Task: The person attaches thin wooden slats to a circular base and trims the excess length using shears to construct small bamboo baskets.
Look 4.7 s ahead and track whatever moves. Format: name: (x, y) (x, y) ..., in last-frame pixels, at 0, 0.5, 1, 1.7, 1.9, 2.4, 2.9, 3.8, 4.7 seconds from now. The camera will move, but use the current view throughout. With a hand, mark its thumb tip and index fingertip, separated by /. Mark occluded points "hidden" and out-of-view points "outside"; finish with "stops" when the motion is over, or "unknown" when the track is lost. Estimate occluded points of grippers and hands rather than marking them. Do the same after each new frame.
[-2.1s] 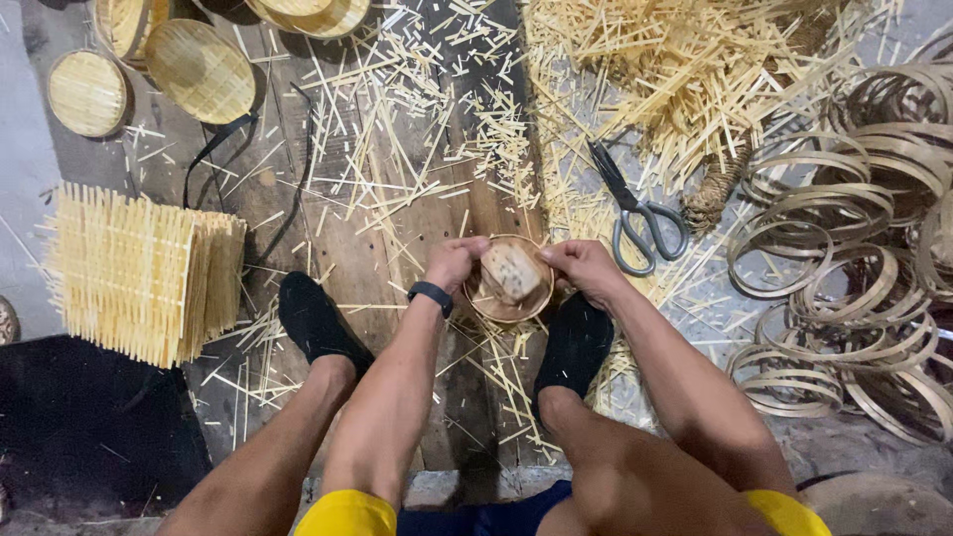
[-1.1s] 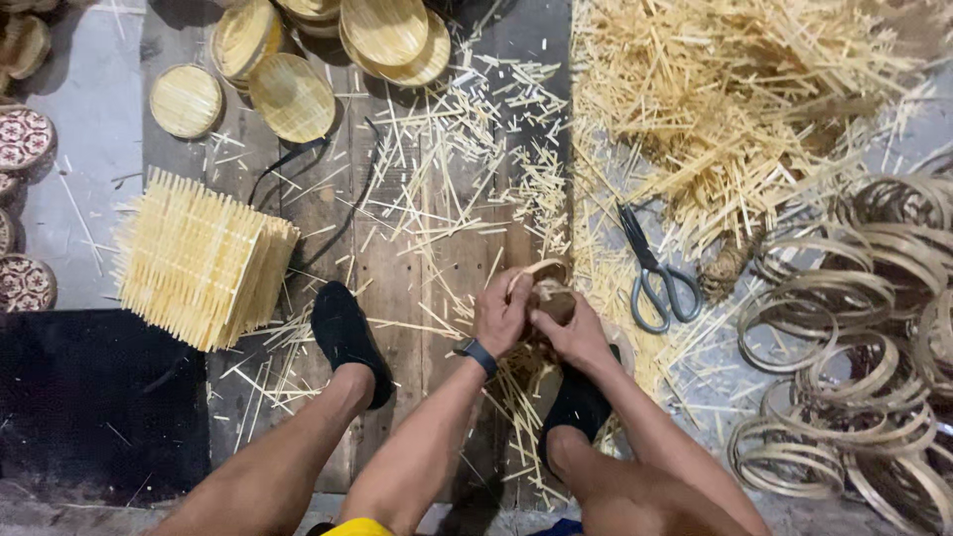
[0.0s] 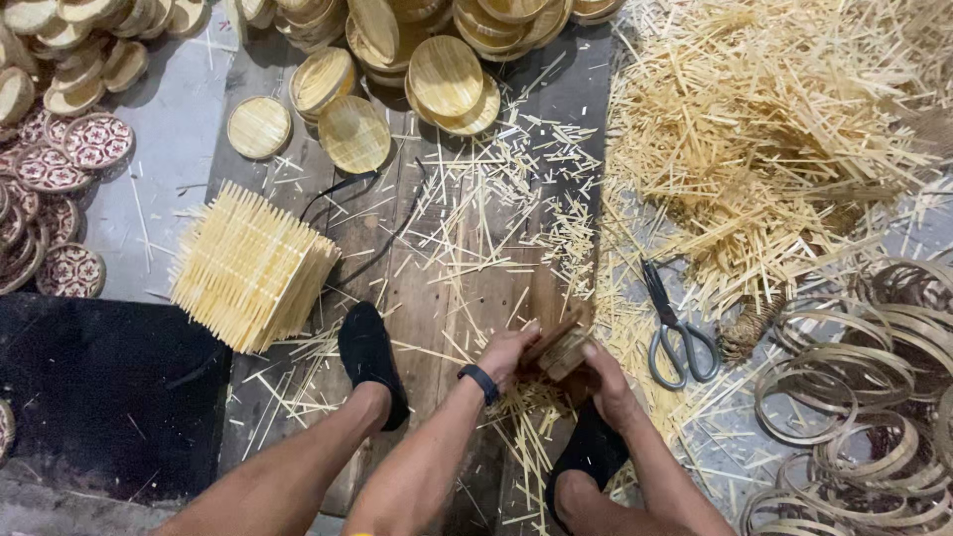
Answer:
round wooden mould with block handle: (560, 350) (535, 328) (535, 328) hidden hidden hidden hidden hidden hidden
woven bamboo slat mat: (238, 266) (238, 266) (252, 238) (522, 289) (545, 320) (533, 325) (552, 322) stops
thin bamboo ring: hidden hidden hidden hidden hidden hidden hidden (629, 371) (560, 351)
left hand: (539, 327)/(530, 328) (363, 254)/(329, 233) (292, 233)/(289, 232) (535, 343)/(537, 341) (548, 382)/(545, 365) (494, 326)/(489, 316) (471, 311)/(451, 293) (605, 310)/(617, 308) (512, 274)/(535, 300)
right hand: (589, 351)/(566, 340) (570, 354)/(564, 356) (583, 358)/(572, 361) (613, 326)/(586, 331) (566, 340)/(572, 331) (557, 339)/(569, 330) (758, 396)/(782, 395) (696, 430)/(674, 393) (574, 306)/(584, 295)

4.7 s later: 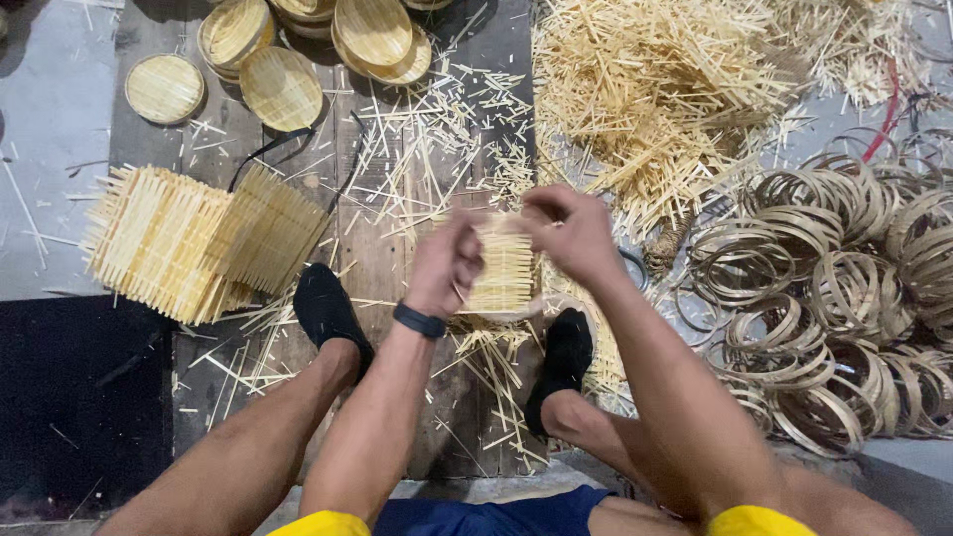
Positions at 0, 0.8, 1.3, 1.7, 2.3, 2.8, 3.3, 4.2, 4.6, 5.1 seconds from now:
large metal shears: (631, 265) (631, 265) (631, 265) (631, 265) (631, 265) (631, 265) (631, 265) (631, 265) (631, 265) (595, 254)
round wooden mould with block handle: hidden hidden hidden hidden hidden hidden hidden hidden (497, 242) (478, 261)
woven bamboo slat mat: (499, 268) (499, 268) (499, 268) (499, 268) (499, 268) (499, 268) (500, 262) (489, 267) (515, 248) (494, 241)
thin bamboo ring: (503, 268) (491, 256) (483, 261) (482, 262) (483, 266) (483, 269) (494, 272) (487, 275) (505, 247) (481, 255)
left hand: (450, 202)/(474, 226) (451, 204)/(449, 227) (447, 251)/(443, 244) (445, 255)/(440, 249) (448, 262)/(439, 255) (447, 263)/(439, 257) (495, 236)/(491, 230) (489, 236)/(480, 246) (490, 261)/(493, 244) (488, 271)/(462, 234)
right hand: (513, 220)/(519, 213) (542, 213)/(533, 238) (518, 251)/(523, 246) (517, 250)/(523, 246) (518, 256)/(525, 250) (517, 261)/(524, 256) (481, 305)/(481, 322) (510, 254)/(514, 265) (661, 210)/(684, 221) (597, 294)/(616, 274)

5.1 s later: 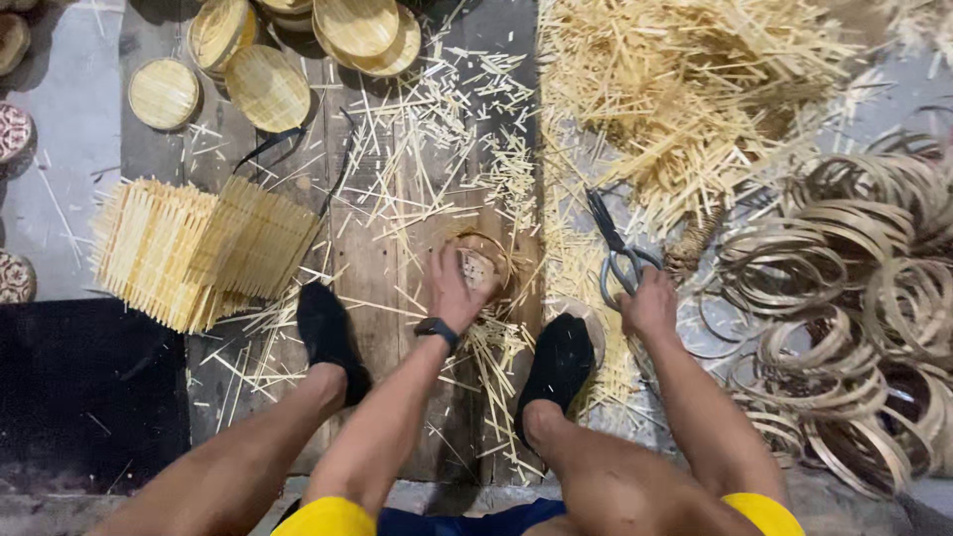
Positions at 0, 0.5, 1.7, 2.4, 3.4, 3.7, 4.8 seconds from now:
large metal shears: (618, 249) (591, 292) (557, 268) (562, 271) (555, 266) (565, 269) (554, 266)
round wooden mould with block handle: (476, 268) (490, 268) (499, 276) (491, 272) stops
thin bamboo ring: (479, 261) (491, 263) (495, 274) stops
left hand: (488, 278)/(458, 240) (505, 289)/(502, 246) (499, 292)/(488, 249) (513, 293)/(501, 252) (504, 295)/(502, 253) (500, 296)/(498, 251) (500, 305)/(514, 287)
right hand: (619, 294)/(641, 271) (591, 310)/(610, 304) (567, 289)/(595, 270) (575, 287)/(595, 271) (569, 288)/(594, 269) (576, 286)/(599, 270) (579, 280)/(594, 266)

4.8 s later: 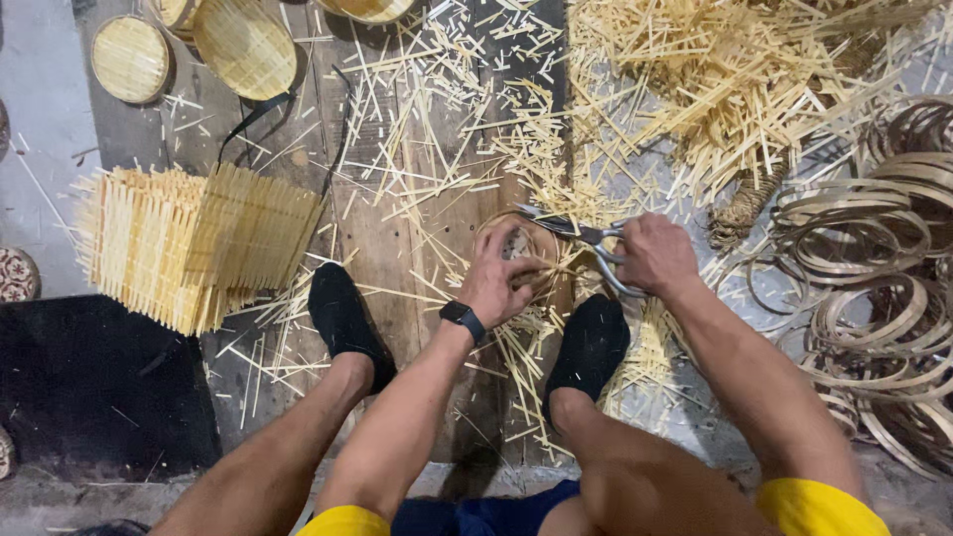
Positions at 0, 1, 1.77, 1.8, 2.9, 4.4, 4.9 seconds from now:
large metal shears: (590, 238) (668, 214) (677, 214) stops
round wooden mould with block handle: (517, 250) (518, 259) (532, 276) (531, 275) (545, 270) (510, 241) (510, 241)
woven bamboo slat mat: (518, 228) (527, 288) (531, 307) (531, 306) (536, 244) hidden hidden
woven bamboo slat mat: (252, 228) (252, 228) (252, 228) (252, 228) (252, 228) (256, 204) (329, 142)
thin bamboo ring: (517, 252) (522, 257) (533, 275) (533, 273) (535, 255) hidden hidden
left hand: (528, 287)/(543, 266) (501, 238)/(484, 217) (518, 230)/(519, 228) (517, 229)/(517, 227) (518, 244)/(523, 232) (287, 197)/(218, 176) (346, 206)/(336, 192)
right hand: (618, 250)/(637, 233) (653, 245)/(710, 233) (562, 258)/(567, 255) (562, 258)/(567, 255) (533, 285)/(555, 268) (561, 254)/(556, 254) (579, 241)/(563, 247)

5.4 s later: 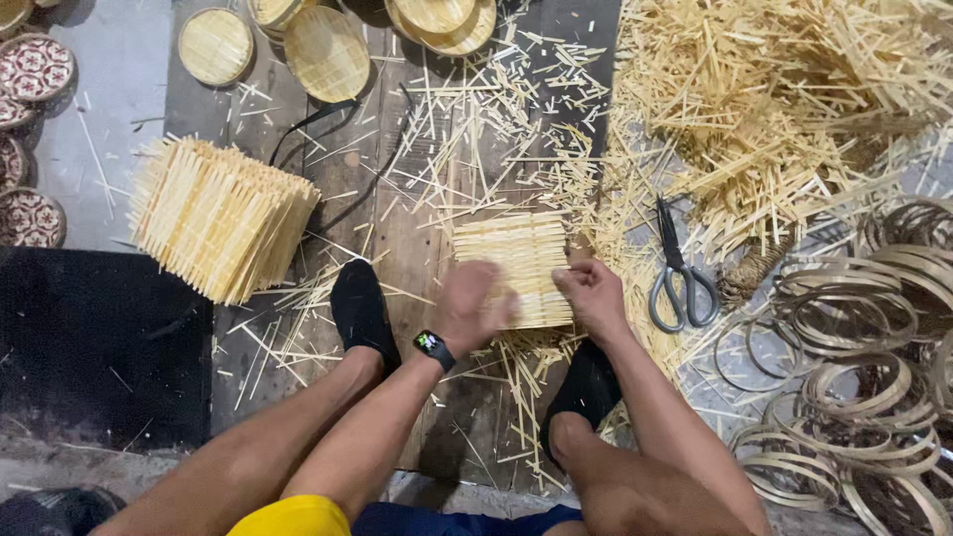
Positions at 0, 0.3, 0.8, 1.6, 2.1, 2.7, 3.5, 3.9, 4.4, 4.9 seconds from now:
woven bamboo slat mat: (514, 270) (518, 274) (526, 270) (542, 263) stops
thin bamboo ring: hidden hidden hidden (654, 310) (626, 370) (583, 410) (548, 311) (537, 328) (542, 275) (535, 259)
left hand: (508, 298)/(497, 276) (479, 280)/(472, 270) (480, 277)/(470, 264) (580, 245)/(573, 223) (587, 297)/(581, 331) (528, 249)/(552, 336) (500, 229)/(507, 255) (508, 235)/(492, 253) (502, 242)/(498, 235) (496, 245)/(492, 238)
right hand: (558, 273)/(565, 274) (557, 285)/(566, 287) (560, 285)/(570, 281) (746, 345)/(736, 339) (683, 314)/(708, 367) (547, 372)/(554, 357) (620, 261)/(595, 289) (601, 250)/(615, 295) (582, 259)/(592, 254) (578, 259)/(586, 251)

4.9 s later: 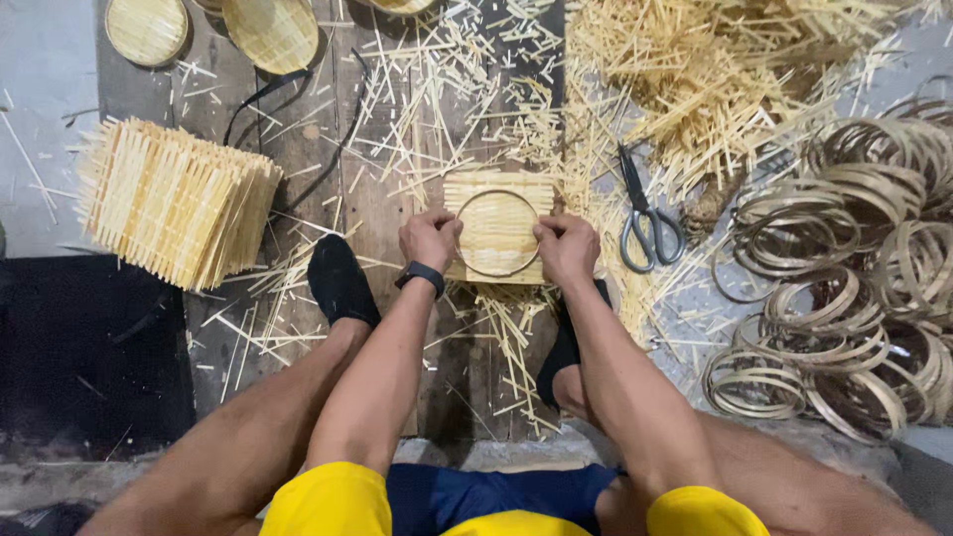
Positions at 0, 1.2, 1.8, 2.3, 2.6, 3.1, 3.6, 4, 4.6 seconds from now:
large metal shears: (642, 210) (642, 210) (642, 210) (642, 210) (642, 210) (642, 210) (631, 230) (618, 275) (583, 258)
woven bamboo slat mat: (499, 226) (499, 226) (517, 245) (507, 255) (505, 260) (532, 256) (514, 219) (539, 222) (535, 226)
thin bamboo ring: (497, 232) (501, 244) (509, 251) (505, 257) (504, 260) (521, 246) (498, 240) (513, 241) (511, 244)
left hand: (457, 222)/(452, 217) (462, 236)/(453, 233) (508, 203)/(508, 206) (504, 209)/(502, 209) (499, 209)/(495, 210) (502, 271)/(514, 263) (518, 264)/(483, 208) (518, 268)/(518, 201) (530, 268)/(503, 216)
right hand: (540, 227)/(546, 220) (541, 242)/(549, 235) (491, 290)/(492, 307) (532, 234)/(540, 248) (529, 237)/(539, 251) (729, 262)/(740, 255) (627, 272)/(649, 250) (601, 300)/(620, 295) (589, 275)/(609, 264)

